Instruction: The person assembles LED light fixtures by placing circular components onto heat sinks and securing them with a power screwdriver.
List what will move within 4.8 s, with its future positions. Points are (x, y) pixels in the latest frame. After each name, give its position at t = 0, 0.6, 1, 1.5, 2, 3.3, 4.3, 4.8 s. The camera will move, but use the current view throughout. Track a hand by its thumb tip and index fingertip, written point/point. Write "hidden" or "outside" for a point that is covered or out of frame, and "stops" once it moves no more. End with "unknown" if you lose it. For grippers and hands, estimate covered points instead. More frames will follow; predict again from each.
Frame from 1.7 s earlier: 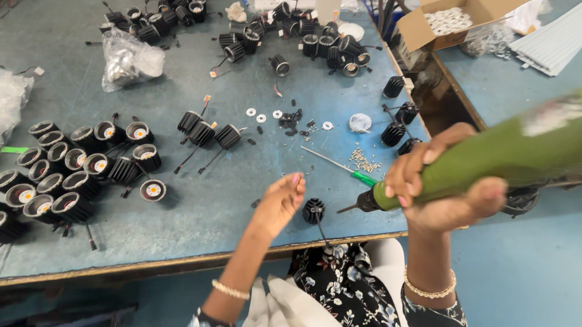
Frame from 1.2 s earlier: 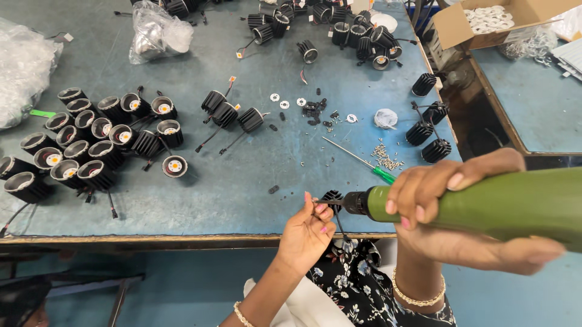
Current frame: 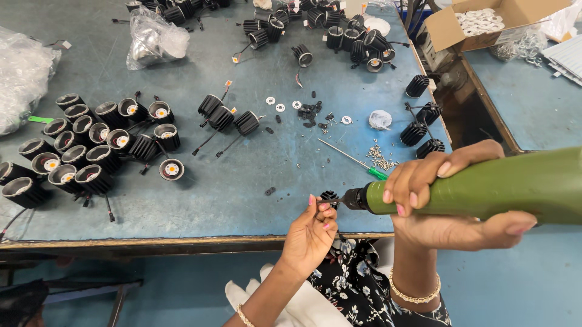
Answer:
green power screwdriver: (477, 190) (476, 184) (479, 171) (468, 161) (456, 156) (405, 120) (357, 115) (374, 114)
left hand: (308, 198)/(317, 201) (306, 197)/(319, 196) (330, 217)/(330, 170) (337, 213)/(328, 178) (336, 208)/(331, 192) (333, 212)/(330, 192) stops
right hand: (538, 229)/(453, 170) (566, 221)/(454, 174) (537, 197)/(456, 163) (516, 181)/(450, 156) (495, 172)/(439, 153) (390, 139)/(378, 131) (334, 137)/(337, 138) (353, 136)/(350, 134)

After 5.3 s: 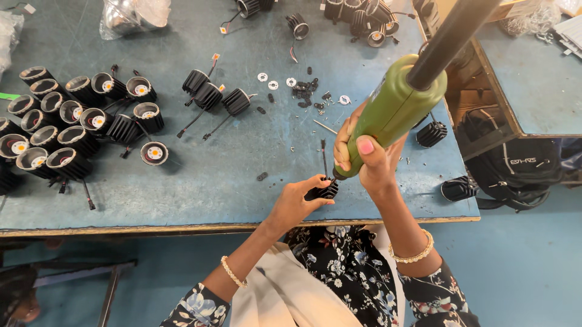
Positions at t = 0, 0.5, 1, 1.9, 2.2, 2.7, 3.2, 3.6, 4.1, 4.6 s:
green power screwdriver: (389, 111) (408, 114) (419, 114) (413, 112) (411, 114) (392, 115) (391, 115) (418, 108) (456, 108) (428, 115)
right hand: (363, 141)/(358, 125) (388, 141)/(366, 127) (404, 141)/(382, 124) (410, 129)/(387, 124) (408, 131)/(384, 124) (398, 136)/(369, 124) (390, 136)/(367, 124) (422, 127)/(385, 119) (456, 124)/(416, 118) (425, 131)/(394, 123)

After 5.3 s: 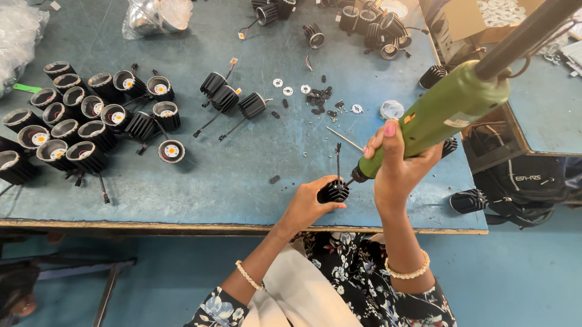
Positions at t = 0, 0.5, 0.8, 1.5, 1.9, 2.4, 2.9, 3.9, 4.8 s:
green power screwdriver: (429, 118) (443, 116) (453, 127) (574, 21) stops
black finned heat sink with cable: (334, 192) (332, 191) (310, 173) (195, 162) (139, 157) (134, 159) stops
black finned heat sink with wired LED chip: (314, 36) (314, 36) (314, 36) (314, 36) (314, 36) (314, 36) hidden hidden (317, 206)
left hand: (345, 208)/(339, 179) (342, 207)/(337, 178) (321, 184)/(309, 163) (135, 151)/(111, 163) (137, 138)/(120, 159) (281, 64)/(275, 50) (307, 49)/(312, 44) (282, 52)/(286, 49) (310, 203)/(317, 192)
right hand: (391, 121)/(404, 125) (414, 131)/(411, 115) (504, 136)/(472, 87) (340, 180)/(345, 174) (345, 184)/(344, 185) (346, 180)/(345, 183) (352, 175)/(348, 178) (361, 169)/(358, 173) (331, 208)/(327, 201)

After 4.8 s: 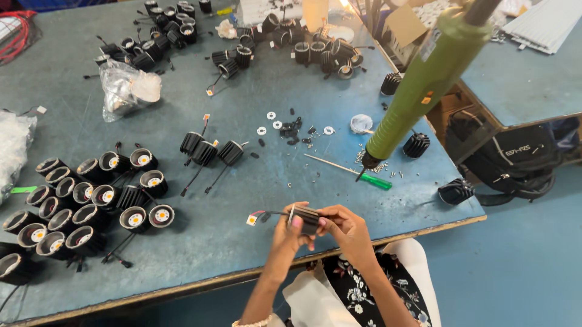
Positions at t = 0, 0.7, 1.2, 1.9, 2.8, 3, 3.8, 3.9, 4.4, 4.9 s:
black finned heat sink with wired LED chip: (305, 220) (312, 222) (324, 229) (331, 232) (328, 218) (326, 219) (320, 218) (316, 219) (321, 222) (324, 223)
left hand: (299, 219)/(306, 207) (317, 233)/(316, 211) (340, 241)/(325, 213) (340, 252)/(339, 218) (322, 231)/(328, 202) (321, 226)/(325, 208) (318, 214)/(314, 206) (314, 214)/(311, 203) (319, 219)/(317, 210) (321, 221)/(322, 214)
right hand: (321, 219)/(317, 213) (342, 243)/(337, 234) (334, 243)/(335, 238) (344, 246)/(346, 226) (341, 210)/(337, 207) (337, 208)/(335, 206) (342, 210)/(339, 200) (348, 210)/(344, 200) (329, 217)/(329, 209) (337, 218)/(333, 217)

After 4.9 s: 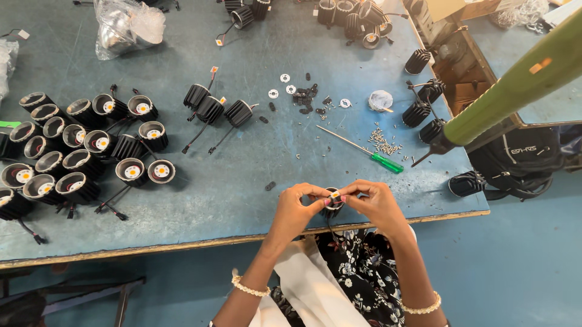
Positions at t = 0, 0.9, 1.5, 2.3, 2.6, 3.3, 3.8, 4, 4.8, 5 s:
white round LED holder: (273, 94) (264, 91) (255, 111) (264, 116) (292, 123) (336, 196) (335, 194) (336, 194) (334, 200) (333, 203)
right hand: (343, 198)/(339, 197) (270, 99)/(259, 84) (285, 112)/(278, 105) (263, 115)/(266, 114) (297, 123)/(295, 120) (342, 197)/(342, 196) (340, 194)/(338, 195) (340, 194)/(338, 195) (338, 204)/(336, 200) (338, 206)/(336, 201)

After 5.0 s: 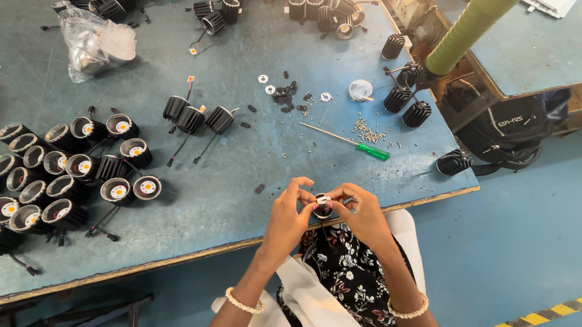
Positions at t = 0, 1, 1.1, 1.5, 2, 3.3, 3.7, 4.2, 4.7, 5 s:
left hand: (316, 203)/(311, 186) (323, 200)/(317, 199) (322, 201)/(317, 200) (322, 202)/(318, 199) (322, 204)/(319, 202) (318, 210)/(310, 209) (320, 204)/(315, 202) (319, 202)/(315, 201) (320, 203)/(321, 198) (320, 203)/(321, 201)

